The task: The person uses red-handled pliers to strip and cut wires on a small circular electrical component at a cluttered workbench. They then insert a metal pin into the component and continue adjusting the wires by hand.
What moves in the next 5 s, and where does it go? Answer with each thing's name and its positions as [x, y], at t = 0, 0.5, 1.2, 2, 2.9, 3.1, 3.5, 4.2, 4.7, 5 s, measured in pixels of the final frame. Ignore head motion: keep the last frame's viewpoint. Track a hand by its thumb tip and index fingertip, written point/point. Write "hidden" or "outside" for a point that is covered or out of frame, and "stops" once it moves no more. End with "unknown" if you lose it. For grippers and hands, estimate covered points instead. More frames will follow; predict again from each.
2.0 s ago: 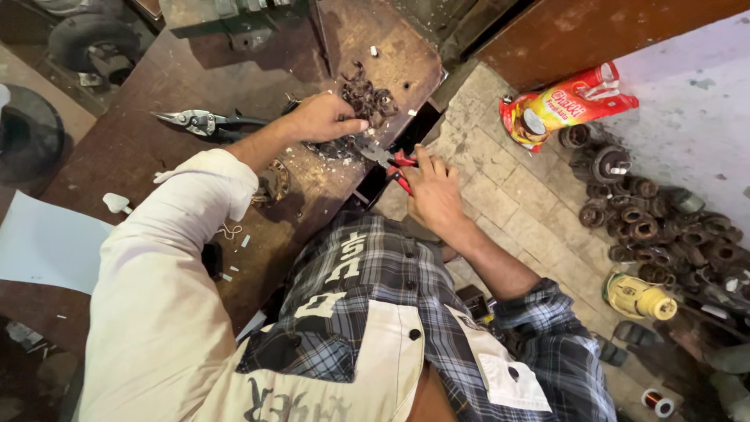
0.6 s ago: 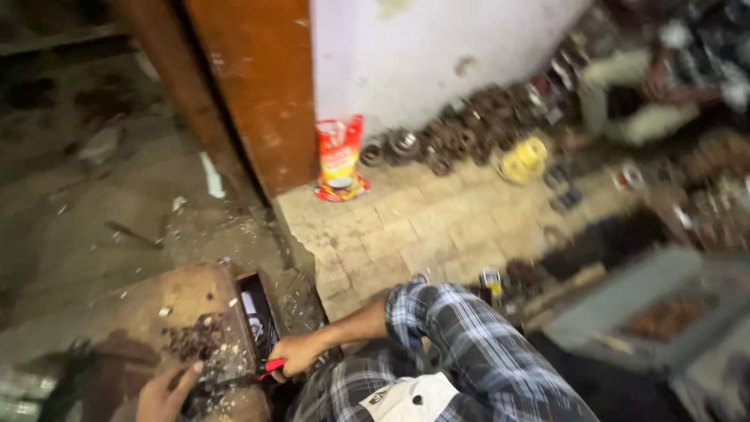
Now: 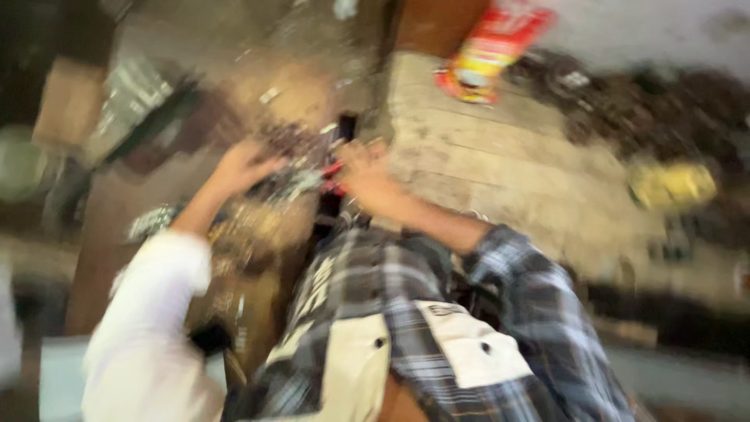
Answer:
red-handled pliers: [328, 179] [311, 189] [323, 158] [305, 184] [318, 175] [314, 174] [303, 163] [306, 198] [334, 214] [319, 215]
dark round motor stator with shaft: [279, 185] [265, 184] [245, 189] [247, 205] [257, 195] [261, 193] [262, 186] [262, 213] [269, 214] [260, 221]
left hand: [279, 167]/[262, 165] [275, 163]/[269, 158] [252, 168]/[252, 165] [254, 187]/[249, 183] [268, 167]/[262, 166] [273, 166]/[257, 175] [278, 169]/[266, 171] [280, 192]/[273, 187] stops
right hand: [342, 190]/[333, 185] [336, 202]/[324, 190] [351, 172]/[335, 159] [333, 197]/[316, 184] [351, 186]/[325, 175] [348, 186]/[325, 173] [331, 171]/[313, 165] [334, 202]/[328, 195] [347, 232]/[325, 224] [333, 218]/[319, 207]

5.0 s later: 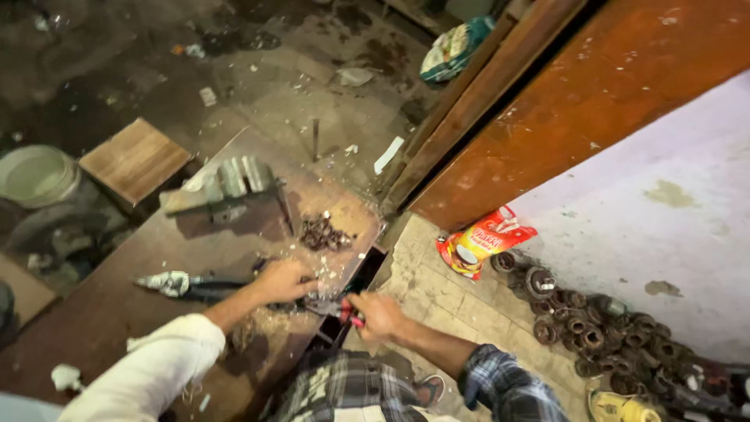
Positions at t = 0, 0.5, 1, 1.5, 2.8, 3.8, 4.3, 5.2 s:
red-handled pliers: [343, 311] [345, 309] [358, 237] [355, 274] [349, 272] [344, 311] [350, 302] [354, 293]
dark round motor stator with shaft: [289, 299] [289, 293] [299, 280] [298, 271] [301, 274] [290, 291] [290, 275] [282, 287]
left hand: [316, 282]/[308, 276] [310, 279]/[306, 279] [307, 263]/[305, 265] [320, 258]/[309, 257] [323, 257]/[309, 256] [313, 280]/[306, 272] [306, 257]/[305, 255] [305, 270]/[296, 268]
right hand: [355, 318]/[346, 304] [362, 328]/[343, 309] [370, 252]/[371, 243] [385, 290]/[369, 265] [377, 288]/[364, 273] [349, 295]/[348, 312] [366, 324]/[356, 313] [372, 314]/[357, 299]

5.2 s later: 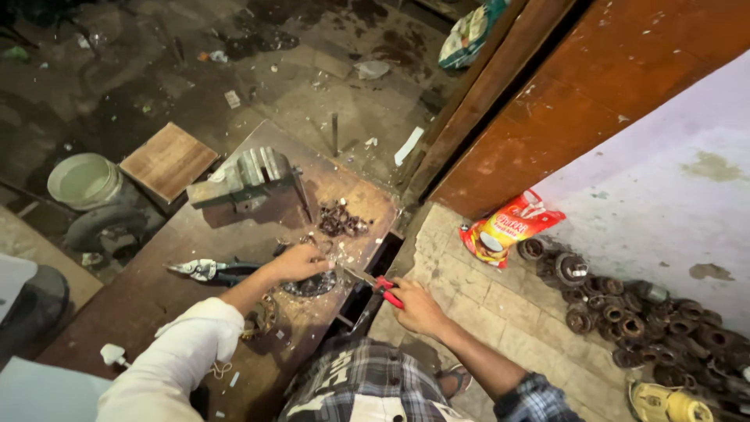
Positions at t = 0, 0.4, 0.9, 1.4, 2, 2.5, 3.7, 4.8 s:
red-handled pliers: [380, 285] [381, 295] [382, 281] [382, 276] [382, 272] [368, 310] [387, 279] [385, 259]
dark round motor stator with shaft: [309, 280] [314, 276] [327, 273] [328, 273] [338, 273] [326, 296] [325, 267] [335, 259]
left hand: [331, 263]/[322, 262] [337, 262]/[317, 264] [343, 264]/[326, 262] [348, 259]/[337, 258] [353, 261]/[338, 262] [342, 290]/[342, 285] [334, 249]/[336, 245] [350, 243]/[341, 240]
right hand: [399, 306]/[383, 291] [406, 326]/[388, 298] [408, 308]/[388, 286] [409, 298]/[390, 274] [403, 290]/[391, 275] [390, 324]/[380, 314] [408, 295]/[394, 285] [410, 279]/[399, 262]

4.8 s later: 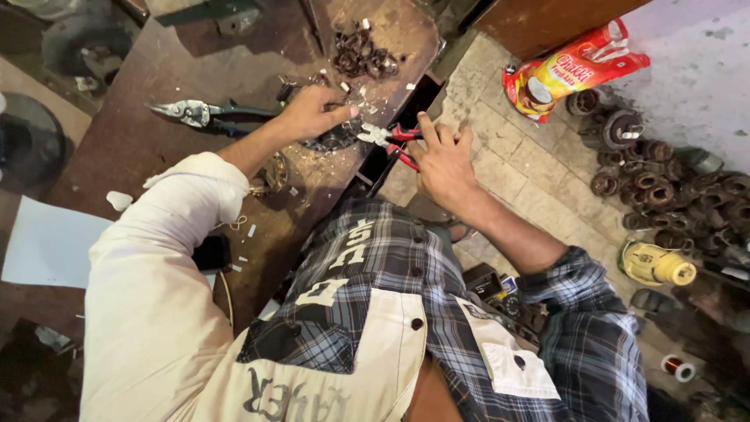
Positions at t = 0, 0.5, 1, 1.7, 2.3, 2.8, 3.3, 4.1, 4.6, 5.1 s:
red-handled pliers: [395, 141] [392, 143] [380, 180] [384, 173] [407, 128] [399, 140] [394, 149] [396, 156] [374, 172] [408, 107]
left hand: [352, 114]/[340, 107] [362, 124]/[349, 120] [354, 135]/[337, 126] [358, 135]/[341, 124] [341, 113]/[339, 107] [354, 114]/[335, 111] [358, 118]/[342, 114] [364, 122]/[348, 114] [344, 118]/[344, 108] [338, 111]/[346, 98]
right hand: [423, 170]/[412, 147] [421, 173]/[407, 150] [395, 209]/[384, 206] [396, 193]/[392, 191] [420, 153]/[412, 135] [423, 170]/[408, 143] [418, 179]/[405, 152] [405, 180]/[391, 151] [389, 179]/[379, 150] [427, 122]/[430, 99]

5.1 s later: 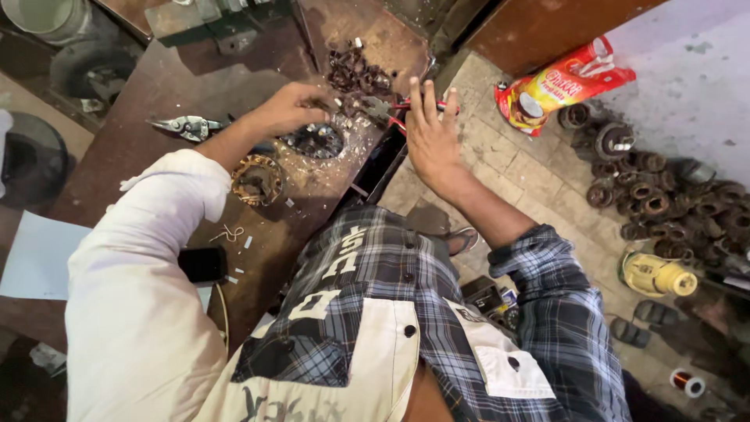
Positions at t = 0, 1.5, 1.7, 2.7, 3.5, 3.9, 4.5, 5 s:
red-handled pliers: [396, 113] [385, 154] [381, 174] [410, 99] [388, 147] [382, 153] [398, 99] [355, 139]
dark round motor stator with shaft: [315, 138] [330, 140] [326, 140] [332, 128] [331, 134] [330, 128] [329, 127] [315, 162]
left hand: [328, 117]/[336, 104] [363, 127]/[357, 116] [358, 129]/[355, 118] [349, 114]/[338, 113] [355, 124]/[345, 118] [352, 121]/[346, 113] [337, 120]/[330, 114] [297, 144]/[297, 145]
right hand: [415, 128]/[418, 105] [410, 179]/[403, 139] [399, 181]/[388, 166] [425, 121]/[428, 102] [400, 178]/[397, 158] [403, 185]/[398, 174] [412, 134]/[411, 105] [368, 166]/[360, 146]

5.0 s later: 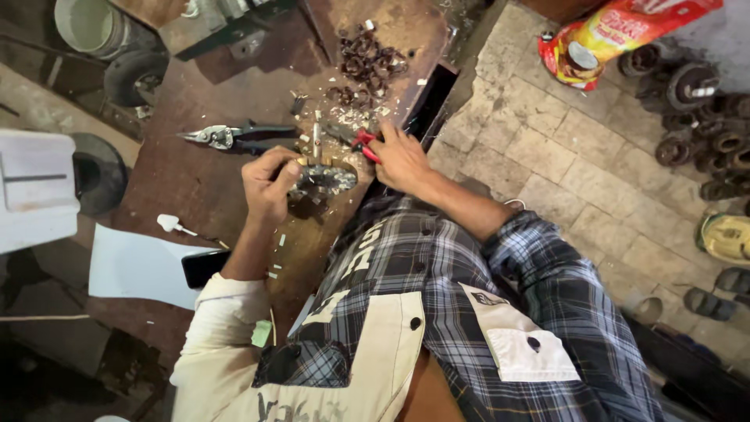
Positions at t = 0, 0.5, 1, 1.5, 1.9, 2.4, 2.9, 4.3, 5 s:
red-handled pliers: [362, 143] [385, 106] [389, 83] [395, 108] stops
dark round motor stator with shaft: [321, 177] [334, 188] [334, 170] [335, 190] [321, 173] [328, 177] [337, 182] [338, 150] [332, 166]
left hand: [299, 164]/[301, 163] [312, 172]/[309, 169] [317, 160]/[325, 156] [319, 164]/[322, 156] [293, 160]/[309, 150] [315, 158]/[322, 150] [325, 159]/[334, 161] [320, 130]/[326, 125] [313, 149]/[318, 141]
right hand: [383, 166]/[372, 147] [389, 122]/[387, 90] [394, 115]/[397, 82] [326, 181]/[326, 168] [318, 177]/[323, 164] [327, 177]/[329, 168] [339, 176]/[346, 171] [341, 143]/[344, 134] [331, 156]/[339, 139]

